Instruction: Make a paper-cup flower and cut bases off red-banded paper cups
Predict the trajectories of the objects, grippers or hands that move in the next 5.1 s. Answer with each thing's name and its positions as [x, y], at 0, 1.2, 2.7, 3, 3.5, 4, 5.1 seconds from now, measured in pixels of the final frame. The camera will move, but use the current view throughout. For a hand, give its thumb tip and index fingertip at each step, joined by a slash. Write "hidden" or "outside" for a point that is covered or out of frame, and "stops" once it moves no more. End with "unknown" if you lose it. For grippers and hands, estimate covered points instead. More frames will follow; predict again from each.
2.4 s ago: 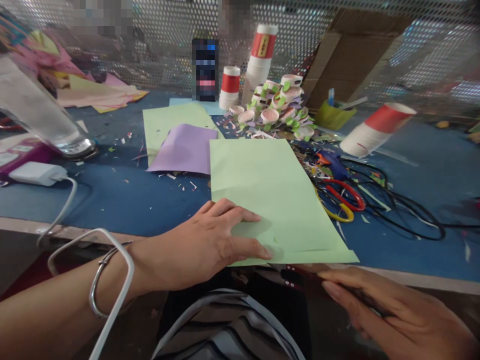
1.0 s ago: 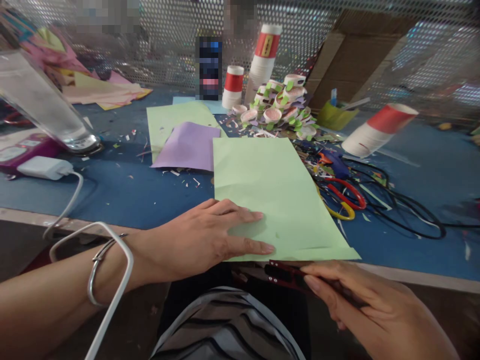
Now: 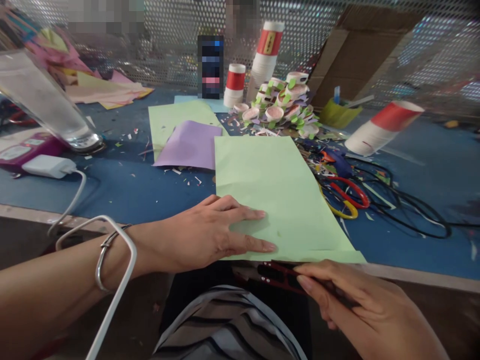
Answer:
large light green paper sheet: [274, 197] [274, 195] [283, 187] [285, 187] [287, 186] stops
narrow light green paper strip: hidden hidden hidden hidden [295, 244] [303, 228] [293, 236]
dark red scissors: [287, 277] [289, 274] [313, 264] [315, 260] [323, 263] [323, 261] [278, 254]
left hand: [242, 246]/[274, 252] [242, 216]/[256, 190] [245, 225]/[259, 210] [258, 223]/[258, 228] [252, 238]/[245, 238] [258, 232]/[256, 232] [246, 231]/[256, 235]
right hand: [304, 278]/[293, 278] [309, 277]/[299, 272] [336, 267]/[329, 264] [340, 262]/[335, 261] [349, 265]/[341, 262] [350, 261]/[342, 265] [290, 251]/[290, 263]

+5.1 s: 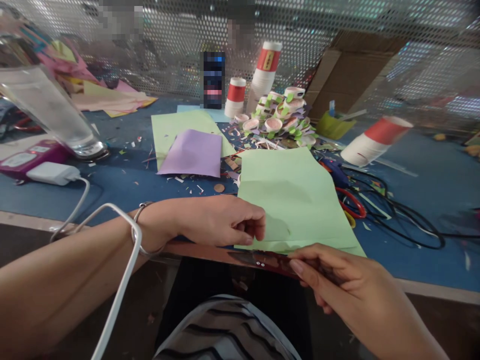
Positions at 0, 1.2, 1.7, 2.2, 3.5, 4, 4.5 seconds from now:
large light green paper sheet: [291, 198] [297, 209] [297, 209] [310, 220] [175, 104] [156, 109] [156, 109]
narrow light green paper strip: [294, 246] [288, 198] [276, 160] [275, 170] hidden [244, 110] [276, 165]
dark red scissors: [279, 264] hidden [356, 202] [356, 203] [356, 206] [339, 208] [322, 215]
left hand: [248, 240]/[258, 245] [261, 211]/[268, 208] [261, 171]/[261, 169] [263, 188]/[270, 190] [179, 106]/[176, 101] [239, 106]/[245, 111] [254, 135]/[257, 136]

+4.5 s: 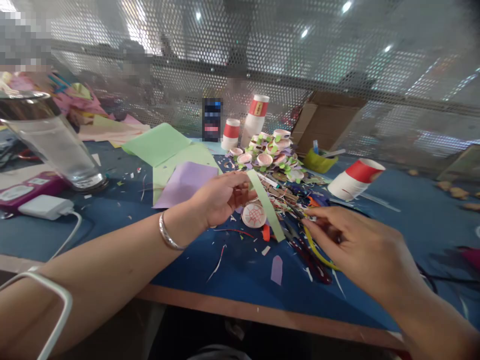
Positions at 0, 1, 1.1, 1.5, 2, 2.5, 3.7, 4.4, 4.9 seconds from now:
narrow light green paper strip: [266, 205] [260, 199] [258, 197] [275, 190] [280, 207] [281, 208] [278, 214] [284, 212] [280, 216]
left hand: [246, 176]/[249, 178] [262, 182]/[256, 188] [256, 178]/[251, 183] [268, 203]/[265, 205] [274, 226]/[275, 228] [289, 219]/[275, 228] [282, 225]/[272, 234] [285, 244]/[279, 241] [292, 228]/[280, 237]
right hand: [308, 221]/[305, 217] [271, 216]/[261, 216] [271, 218]/[262, 219] [281, 197]/[280, 199] [284, 192]/[287, 191] [283, 195]/[288, 188] [284, 195]/[284, 191] [291, 191]/[294, 190] [286, 193]/[290, 192]

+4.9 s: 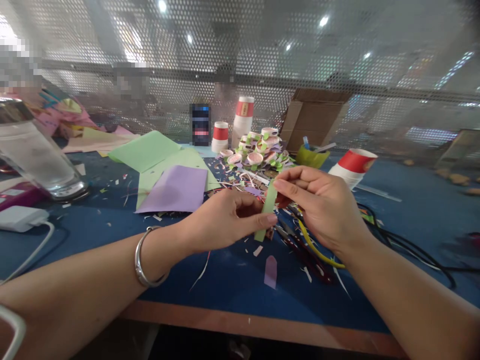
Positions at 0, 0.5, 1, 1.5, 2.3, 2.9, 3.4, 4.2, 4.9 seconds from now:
narrow light green paper strip: [267, 209] [256, 199] [259, 186] [264, 184] [262, 191] [265, 197] [265, 199] [258, 200] [261, 204]
left hand: [279, 221]/[269, 233] [261, 193]/[254, 200] [259, 189]/[256, 197] [263, 194]/[264, 203] [262, 198]/[257, 210] [261, 206]/[257, 215] [262, 205]/[259, 217] [261, 190]/[260, 197] [263, 189]/[258, 200]
right hand: [270, 183]/[276, 183] [271, 190]/[269, 184] [264, 198]/[262, 201] [259, 197]/[263, 203] [270, 187]/[273, 190] [269, 188]/[272, 185] [269, 187]/[273, 184] [260, 195]/[266, 190] [264, 196]/[270, 197]

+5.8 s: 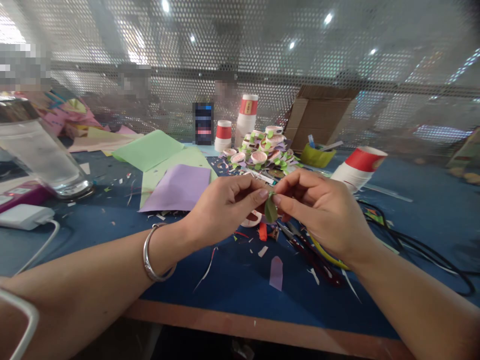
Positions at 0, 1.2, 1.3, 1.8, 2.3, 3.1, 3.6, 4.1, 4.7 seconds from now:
narrow light green paper strip: [270, 207] [266, 208] [267, 203] [270, 203] [270, 197] [267, 199] stops
left hand: [273, 193]/[270, 207] [272, 206]/[265, 212] [274, 213]/[263, 218] [277, 221]/[267, 233] [270, 210]/[263, 214] [268, 195]/[263, 181] [275, 202]/[268, 181] [267, 200]/[267, 188] [275, 209]/[267, 195]
right hand: [271, 198]/[276, 198] [268, 199]/[272, 200] [270, 197]/[272, 199] [273, 194]/[276, 198] [278, 187]/[280, 192] [268, 197]/[272, 198] stops

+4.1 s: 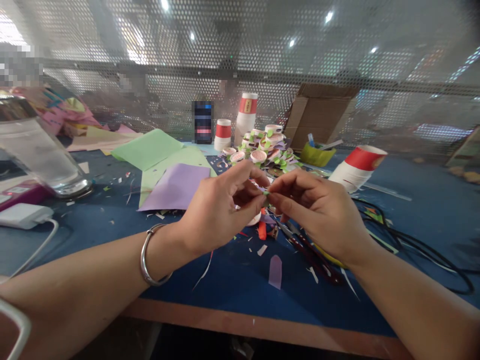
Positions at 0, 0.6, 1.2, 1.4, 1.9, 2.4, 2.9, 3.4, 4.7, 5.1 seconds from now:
narrow light green paper strip: [265, 195] [264, 196] [263, 201] [262, 204] [263, 198] [257, 186] [259, 187] [260, 178] [263, 184] [264, 185]
dark red scissors: [317, 260] [317, 260] [317, 260] [317, 260] [317, 260] [314, 253] [319, 234] [277, 202] [288, 197] [291, 195]
left hand: [266, 199]/[266, 187] [274, 208]/[266, 194] [266, 211]/[261, 217] [264, 213]/[261, 219] [267, 202]/[261, 206] [258, 189]/[252, 193] [267, 190]/[255, 196] [267, 179]/[255, 187] [273, 186]/[259, 193] [270, 187]/[259, 193]
right hand: [262, 195]/[269, 195] [266, 196]/[270, 196] [264, 198]/[267, 201] [262, 202]/[265, 205] [265, 192]/[267, 198] [296, 233]/[302, 239] [300, 225]/[307, 232] [268, 197]/[270, 203] [275, 191]/[271, 205] [276, 192]/[271, 208]

